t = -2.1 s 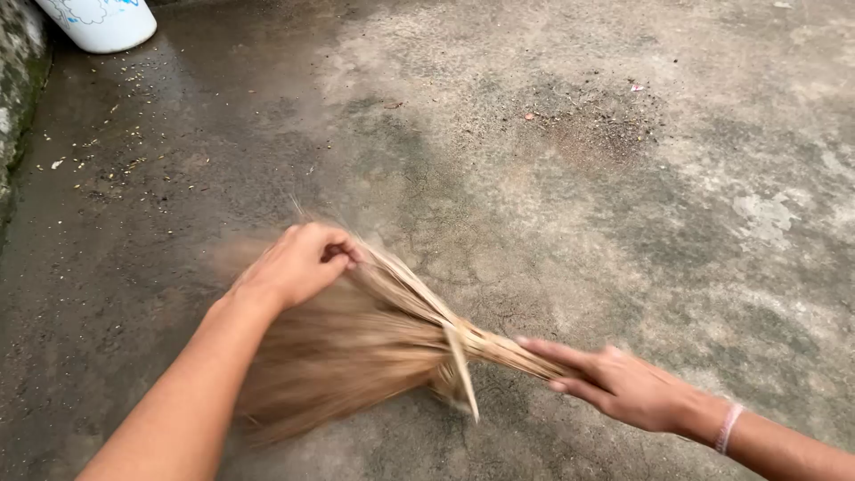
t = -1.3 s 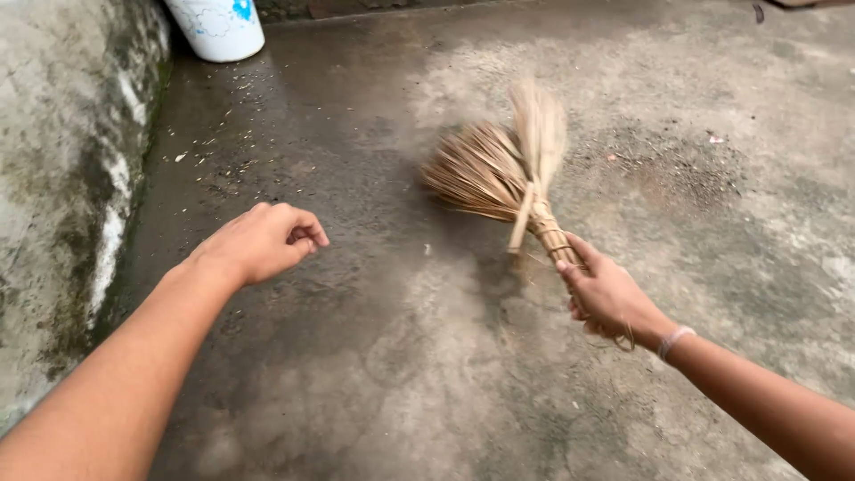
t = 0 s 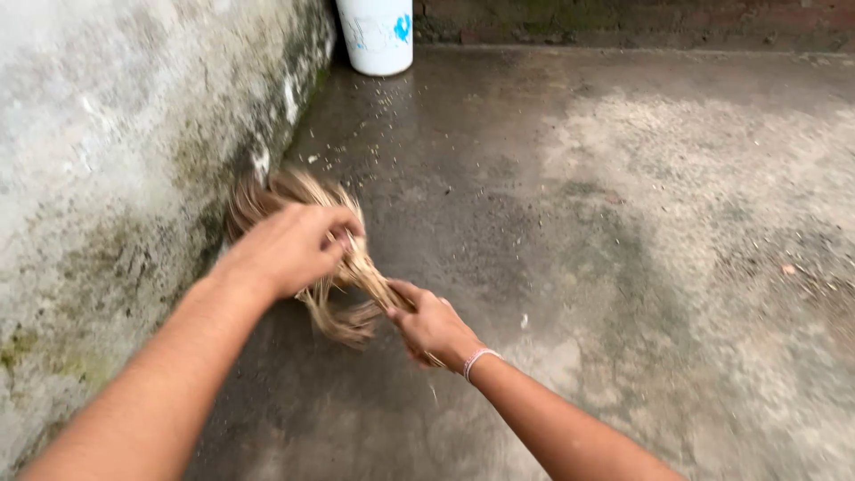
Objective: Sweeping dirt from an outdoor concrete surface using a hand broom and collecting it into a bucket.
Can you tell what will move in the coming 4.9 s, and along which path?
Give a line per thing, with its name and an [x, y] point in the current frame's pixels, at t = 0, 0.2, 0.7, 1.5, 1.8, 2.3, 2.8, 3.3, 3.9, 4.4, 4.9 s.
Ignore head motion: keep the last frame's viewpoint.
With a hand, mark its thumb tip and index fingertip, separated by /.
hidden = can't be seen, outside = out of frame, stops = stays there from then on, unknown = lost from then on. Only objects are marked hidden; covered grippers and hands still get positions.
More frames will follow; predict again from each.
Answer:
straw hand broom: [345, 261] [451, 217] [486, 162] [594, 165] [522, 254] [478, 150] [456, 181] [606, 168] [724, 207] [687, 283] [721, 256]
left hand: [342, 246]/[351, 236] [357, 240]/[370, 233] [411, 231]/[423, 228] [449, 218]/[454, 216] [464, 210]/[472, 209] [338, 149]/[342, 152] [383, 176]/[393, 175] [492, 188]/[500, 187] [592, 218]/[599, 222] [629, 233]/[633, 235] [650, 238]/[657, 237]
right hand: [396, 307]/[398, 277] [495, 274]/[501, 259] [519, 235]/[517, 211] [616, 240]/[618, 215] [608, 300]/[599, 278] [493, 218]/[503, 200] [490, 229]/[499, 217] [635, 239]/[646, 221] [741, 277]/[748, 261] [774, 370]/[770, 343] [749, 326]/[755, 334]

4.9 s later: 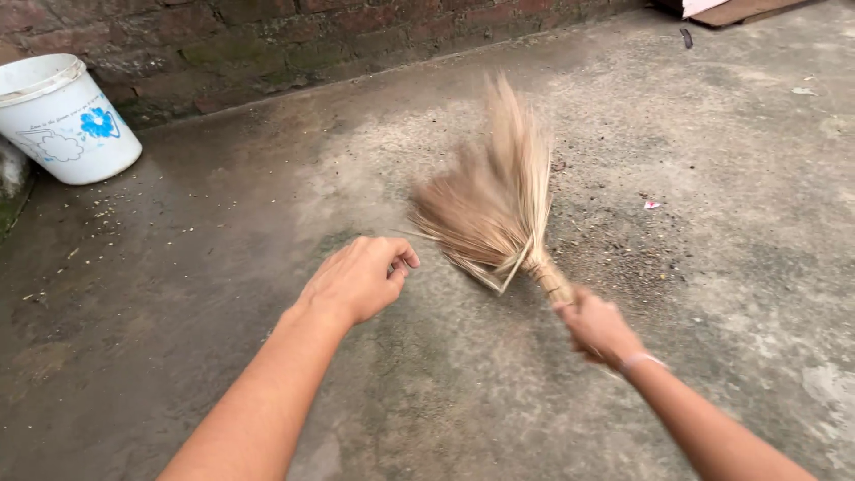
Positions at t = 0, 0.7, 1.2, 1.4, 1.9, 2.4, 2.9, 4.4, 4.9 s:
straw hand broom: [514, 234] [838, 275] [612, 230] [657, 196] [685, 254] [705, 209] [581, 217] [559, 270] [558, 268]
pile of dirt and grit: [615, 251] [615, 251] [641, 279] [609, 256] [576, 223] [555, 206] [514, 180] [481, 174] [474, 177]
small pink and white wrapper scrap: [651, 203] [651, 203] [521, 220] [463, 176] stops
left hand: [394, 269]/[410, 260] [523, 269]/[534, 266] [577, 267]/[585, 265] [570, 259]/[578, 258] [542, 255]/[549, 253] [561, 251]/[566, 248] [553, 256]/[560, 250] [486, 263]/[496, 265] [500, 226]/[510, 229]
right hand: [557, 302]/[570, 303] [773, 340]/[788, 353] [620, 318]/[626, 320] [683, 311]/[688, 310] [617, 333]/[629, 335] [678, 315]/[691, 314] [543, 296]/[547, 301] [670, 327]/[684, 330] [711, 376]/[725, 370]

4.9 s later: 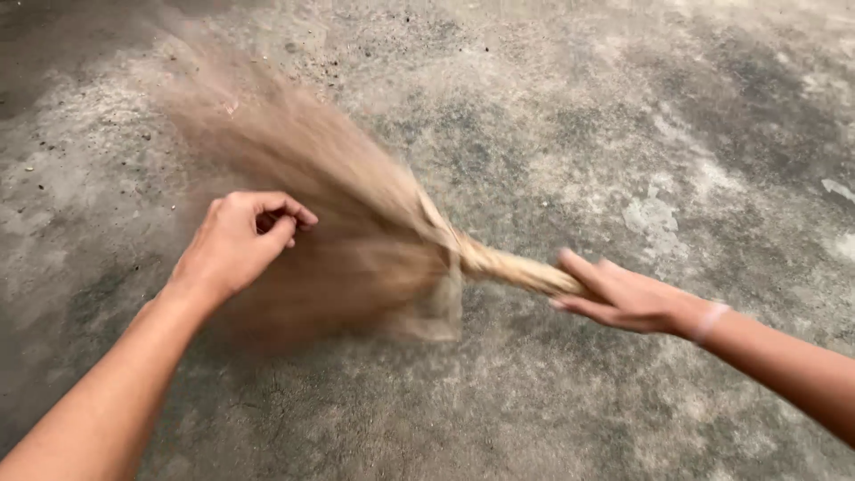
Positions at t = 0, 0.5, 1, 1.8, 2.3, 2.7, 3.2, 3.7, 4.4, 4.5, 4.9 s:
straw hand broom: [387, 238] [396, 140] [455, 131] [550, 97] [613, 76] [751, 83] [566, 96] [591, 36] [425, 75] [460, 56] [466, 130]
pile of dirt and grit: [252, 137] [246, 141] [297, 138] [297, 138] [297, 138] [297, 138] [297, 138] [297, 138] [371, 74] [407, 37] [407, 37]
left hand: [290, 219]/[308, 216] [326, 239]/[339, 239] [320, 247]/[331, 237] [361, 200]/[374, 187] [424, 141]/[433, 135] [517, 117]/[517, 115] [514, 112]/[515, 113] [462, 111]/[460, 109] [419, 119]/[421, 115] [417, 116]/[418, 111] [388, 139]/[391, 135]
right hand: [559, 307]/[568, 294] [521, 233]/[535, 230] [543, 204]/[569, 211] [595, 184]/[595, 208] [624, 143]/[620, 164] [719, 137]/[709, 157] [554, 145]/[549, 157] [612, 94]/[612, 110] [463, 140]/[458, 155] [490, 133]/[484, 148] [462, 200]/[467, 213]

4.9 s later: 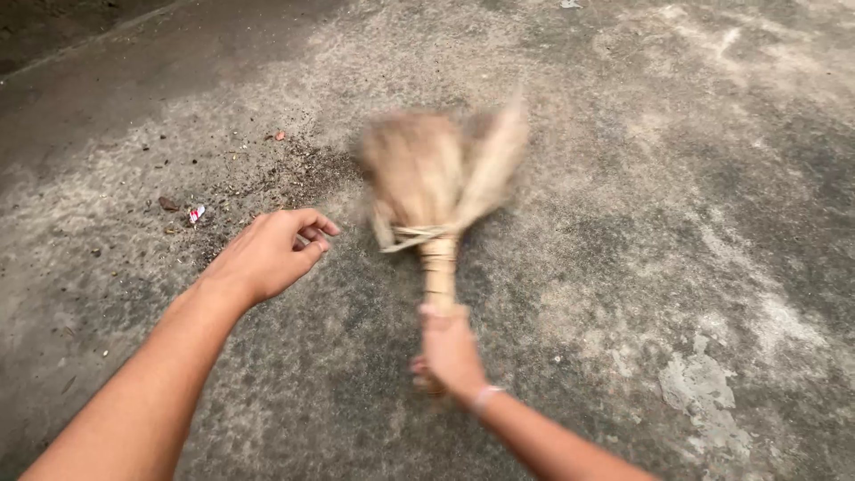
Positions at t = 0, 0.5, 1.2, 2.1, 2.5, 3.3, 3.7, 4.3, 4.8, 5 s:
straw hand broom: [436, 214] [378, 128] [236, 165] [232, 185] [395, 251] [487, 109] [416, 150] [271, 134] [453, 14] [560, 48]
pile of dirt and grit: [274, 180] [274, 180] [140, 195] [135, 195] [167, 214] stops
left hand: [322, 247]/[331, 235] [303, 236]/[313, 220] [272, 234]/[281, 222] [253, 225]/[260, 216] [257, 243]/[268, 228] [228, 282]/[238, 262] [245, 200]/[262, 186] [143, 141]/[173, 128] [206, 141]/[224, 130] [274, 123]/[287, 112]
right hand: [427, 305]/[436, 315] [431, 211]/[435, 227] [303, 245]/[306, 258] [260, 278]/[273, 298] [436, 371]/[418, 397] [505, 203]/[509, 216] [420, 255]/[425, 250] [329, 233]/[341, 222] [481, 117]/[487, 114] [563, 130]/[568, 136]

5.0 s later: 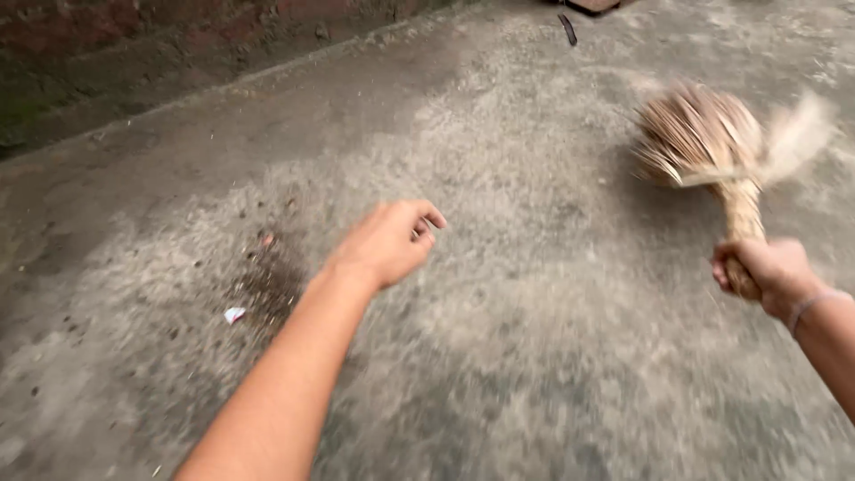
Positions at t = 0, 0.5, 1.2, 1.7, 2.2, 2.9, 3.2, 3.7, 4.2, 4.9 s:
straw hand broom: [725, 160] [496, 154] [569, 125] [357, 181] [527, 193] [360, 131] [392, 47] [544, 79] [469, 26] [485, 59]
long thin dark strip: [568, 29] [568, 29] [568, 29] [568, 29] [568, 29] [568, 29] [568, 29] [568, 29] [568, 29] [522, 9]
left hand: [424, 238]/[435, 222] [453, 219]/[457, 210] [415, 220]/[414, 211] [391, 223]/[394, 214] [321, 240]/[337, 231] [294, 155]/[307, 147] [286, 178]/[298, 167] [348, 146]/[353, 140] [396, 112]/[397, 109] [415, 109]/[417, 107]
right hand: [718, 251]/[722, 258] [525, 248]/[530, 241] [558, 193]/[561, 191] [456, 260]/[442, 246] [539, 297]/[544, 292] [441, 186]/[447, 187] [481, 113]/[482, 97] [536, 112]/[532, 117] [522, 84]/[513, 72] [545, 86]/[540, 80]

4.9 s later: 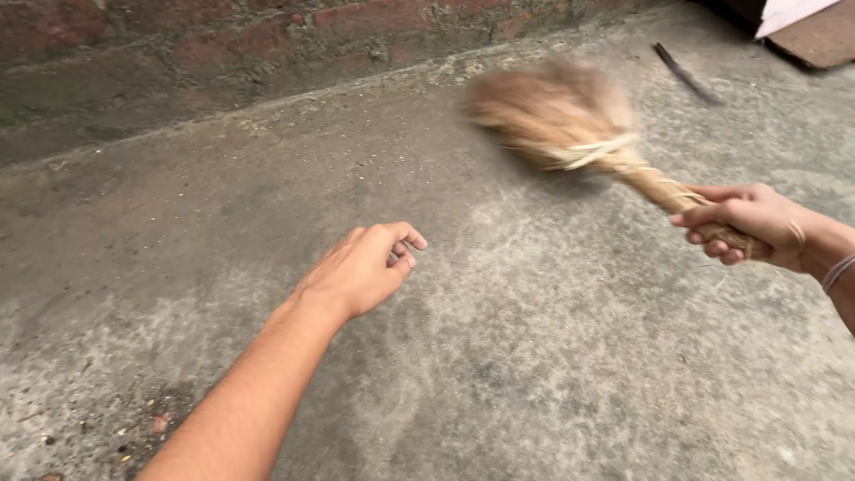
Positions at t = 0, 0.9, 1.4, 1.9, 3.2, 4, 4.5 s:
straw hand broom: [588, 140] [541, 134] [595, 77] [258, 220] outside outside hidden
long thin dark strip: [684, 73] [497, 77] [394, 78] [50, 163] outside stops
left hand: [404, 262]/[417, 247] [397, 265]/[408, 248] [328, 280]/[342, 254] [250, 318]/[268, 288] outside unknown
right hand: [686, 220]/[681, 198] [625, 204]/[620, 184] [640, 161]/[636, 154] [362, 325]/[373, 284] [119, 432]/[148, 381] outside outside

